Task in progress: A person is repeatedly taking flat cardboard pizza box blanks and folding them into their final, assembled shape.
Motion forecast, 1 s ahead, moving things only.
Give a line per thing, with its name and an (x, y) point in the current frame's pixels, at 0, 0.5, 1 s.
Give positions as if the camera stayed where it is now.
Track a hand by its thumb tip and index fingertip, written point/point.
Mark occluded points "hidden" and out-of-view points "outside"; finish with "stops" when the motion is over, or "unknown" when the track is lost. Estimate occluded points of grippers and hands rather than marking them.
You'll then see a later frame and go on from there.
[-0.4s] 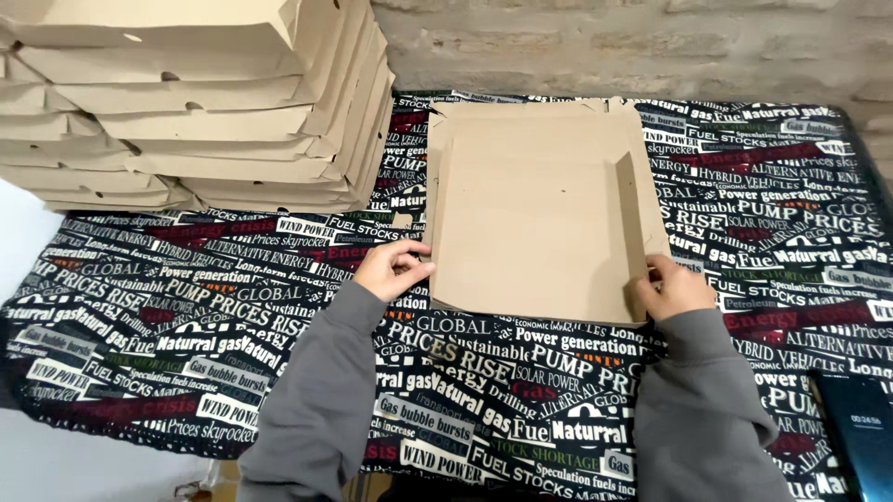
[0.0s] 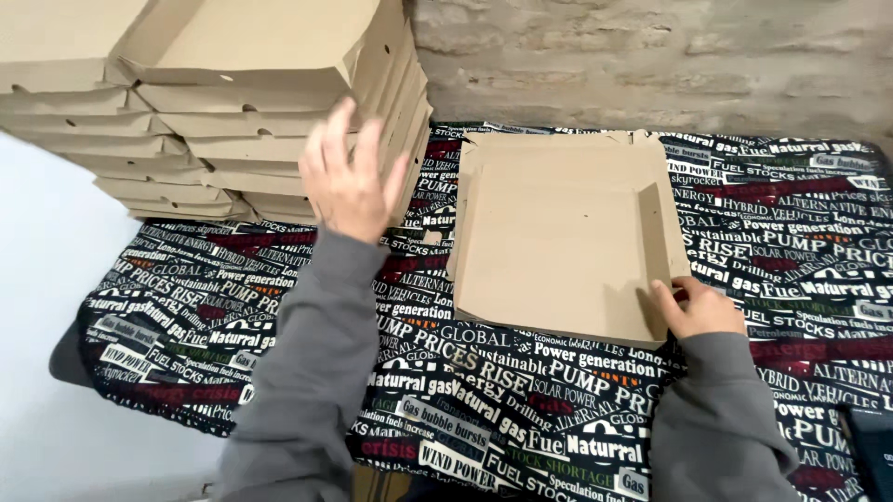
folded brown cardboard pizza box tray: (258, 39) (268, 44) (451, 124)
left hand: (406, 146)/(374, 122) (323, 53)/(338, 37) (325, 279)/(243, 227)
right hand: (657, 284)/(671, 287) (674, 273)/(674, 309) (742, 304)/(716, 229)

